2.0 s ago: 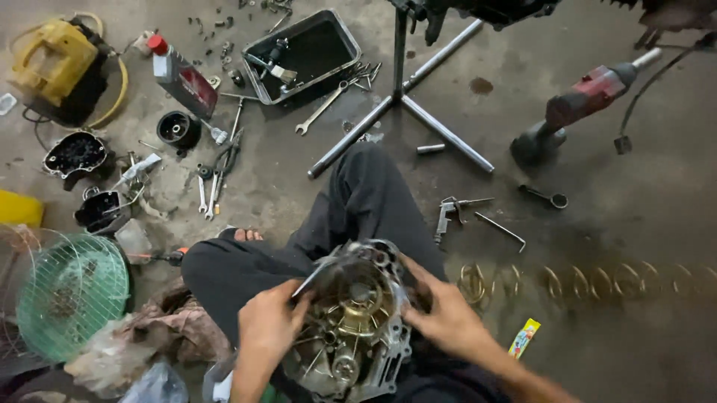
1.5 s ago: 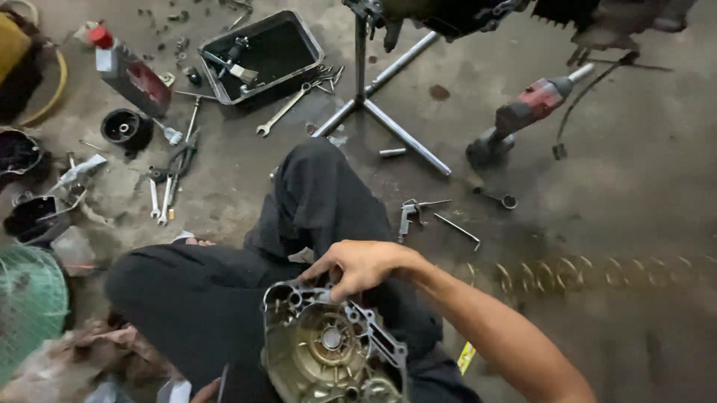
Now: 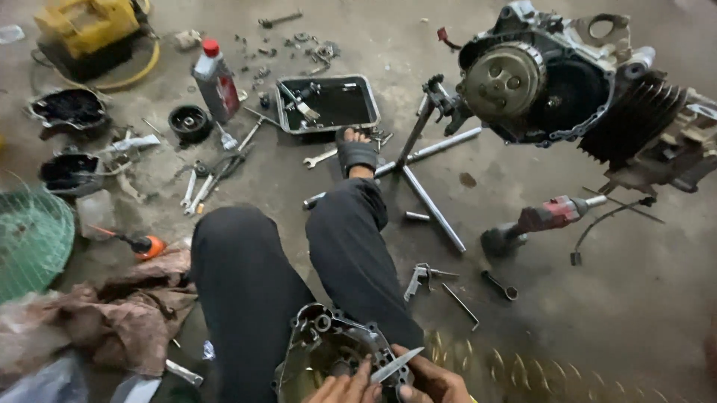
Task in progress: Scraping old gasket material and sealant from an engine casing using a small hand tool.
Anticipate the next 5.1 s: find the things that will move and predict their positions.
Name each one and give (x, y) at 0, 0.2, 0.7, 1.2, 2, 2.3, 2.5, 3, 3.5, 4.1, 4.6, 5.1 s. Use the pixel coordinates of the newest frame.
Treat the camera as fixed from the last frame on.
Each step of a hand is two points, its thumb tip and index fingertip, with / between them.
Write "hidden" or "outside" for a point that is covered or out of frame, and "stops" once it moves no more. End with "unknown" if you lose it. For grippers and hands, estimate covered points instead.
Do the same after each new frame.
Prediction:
small scraper knife: (394, 365) (390, 359) (390, 357) (382, 338) (393, 356) (398, 368) (397, 361) (400, 366) (402, 370) (394, 359) (388, 365) (396, 380)
left hand: (374, 380)/(364, 360) (372, 376)/(362, 357) (370, 372)/(360, 356) (359, 357)/(351, 342) (377, 377)/(365, 356) (381, 384)/(368, 363) (381, 380)/(368, 359) (386, 386)/(371, 361) (387, 389)/(372, 367) (381, 377)/(365, 360) (367, 382)/(358, 366) (377, 400)/(371, 375)
right hand: (405, 389)/(395, 353) (414, 363)/(394, 351) (412, 350)/(388, 325) (399, 338)/(382, 326) (408, 340)/(378, 322) (420, 347)/(375, 322) (414, 345)/(378, 323) (414, 350)/(378, 327) (421, 352)/(377, 326) (408, 343)/(378, 330) (413, 348)/(374, 326) (418, 356)/(377, 329)

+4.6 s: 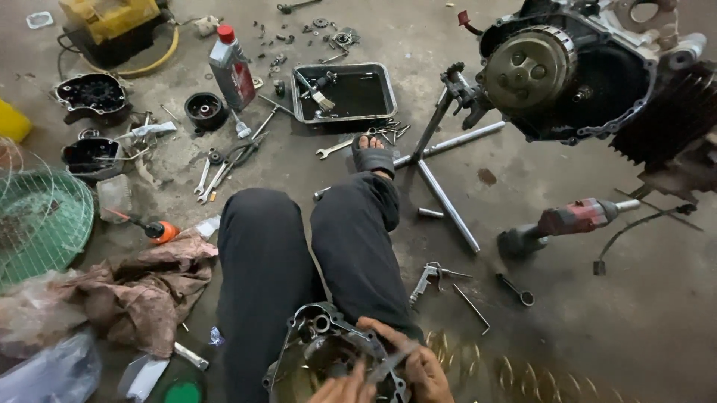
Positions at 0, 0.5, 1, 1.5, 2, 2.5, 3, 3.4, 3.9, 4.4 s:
small scraper knife: (391, 364) (400, 378) (400, 378) (396, 373) (393, 363) (382, 349) (394, 372) (397, 374) (393, 359) (396, 350)
left hand: (368, 379)/(360, 362) (379, 396)/(374, 370) (386, 401)/(373, 370) (382, 395)/(370, 370) (376, 386)/(366, 361) (368, 381)/(358, 353) (375, 399)/(374, 362) (364, 380)/(360, 348) (371, 390)/(366, 352) (382, 386)/(374, 354)
right hand: (412, 355)/(373, 327) (415, 366)/(375, 331) (413, 365)/(378, 333) (410, 359)/(377, 334) (405, 354)/(381, 334) (405, 347)/(378, 330) (409, 361)/(375, 328) (431, 356)/(371, 325) (419, 356)/(373, 332) (405, 345)/(376, 335)

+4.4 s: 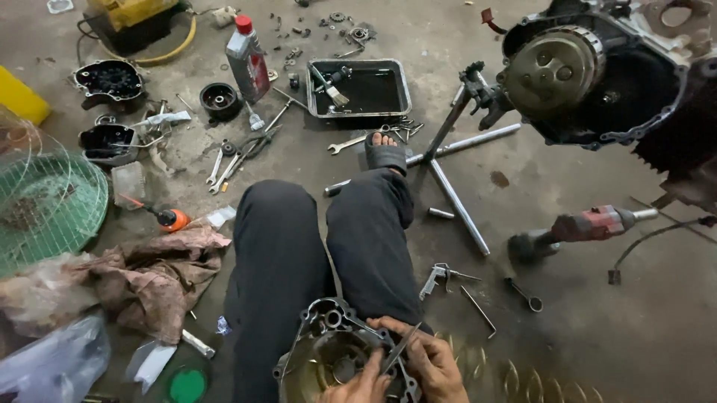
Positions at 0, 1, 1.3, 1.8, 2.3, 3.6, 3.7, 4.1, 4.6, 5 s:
small scraper knife: (399, 349) (406, 347) (403, 346) (397, 334) (374, 312) (407, 346) (406, 340) (404, 337) (401, 334) (398, 328)
left hand: (383, 385)/(377, 352) (392, 382)/(387, 351) (389, 380)/(382, 350) (387, 370)/(376, 343) (369, 352)/(355, 329) (395, 379)/(391, 355) (395, 377)/(390, 352) (393, 372)/(387, 347) (392, 372)/(384, 347) (389, 362)/(382, 337)
right hand: (412, 343)/(383, 332) (411, 340)/(383, 326) (408, 345)/(384, 323) (400, 336)/(384, 328) (398, 320)/(382, 326) (405, 345)/(382, 325) (406, 338)/(383, 327) (406, 336)/(385, 328) (401, 339)/(382, 324) (399, 332)/(385, 328)

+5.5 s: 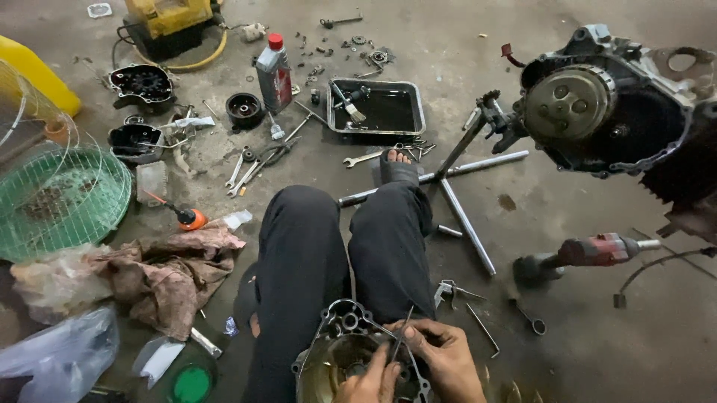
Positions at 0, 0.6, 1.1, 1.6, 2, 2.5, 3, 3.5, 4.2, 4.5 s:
small scraper knife: (400, 336) (406, 350) (413, 351) (412, 347) (412, 345) (411, 340) (410, 336) stops
left hand: (392, 372)/(384, 348) (398, 384)/(395, 351) (402, 389)/(401, 354) (404, 386)/(402, 356) (404, 380)/(398, 350) (402, 373)/(393, 347) stops

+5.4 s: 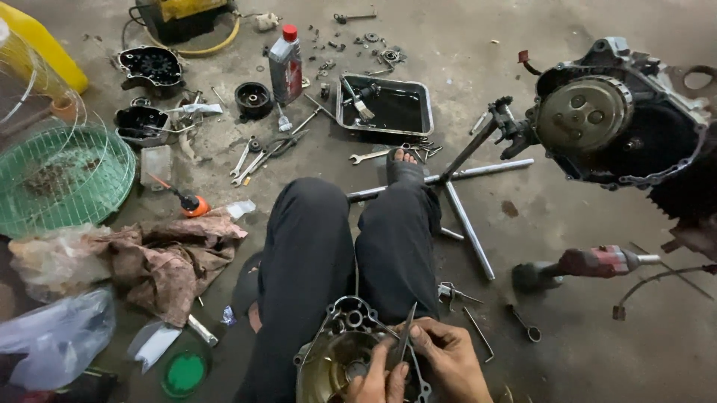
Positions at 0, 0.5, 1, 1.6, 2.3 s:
small scraper knife: (404, 334) (376, 321) (409, 344) (414, 345) (411, 340)
left hand: (399, 369)/(389, 340) (372, 361)/(367, 330) (395, 379)/(353, 326) (401, 378)/(358, 328) (400, 375)/(356, 326)

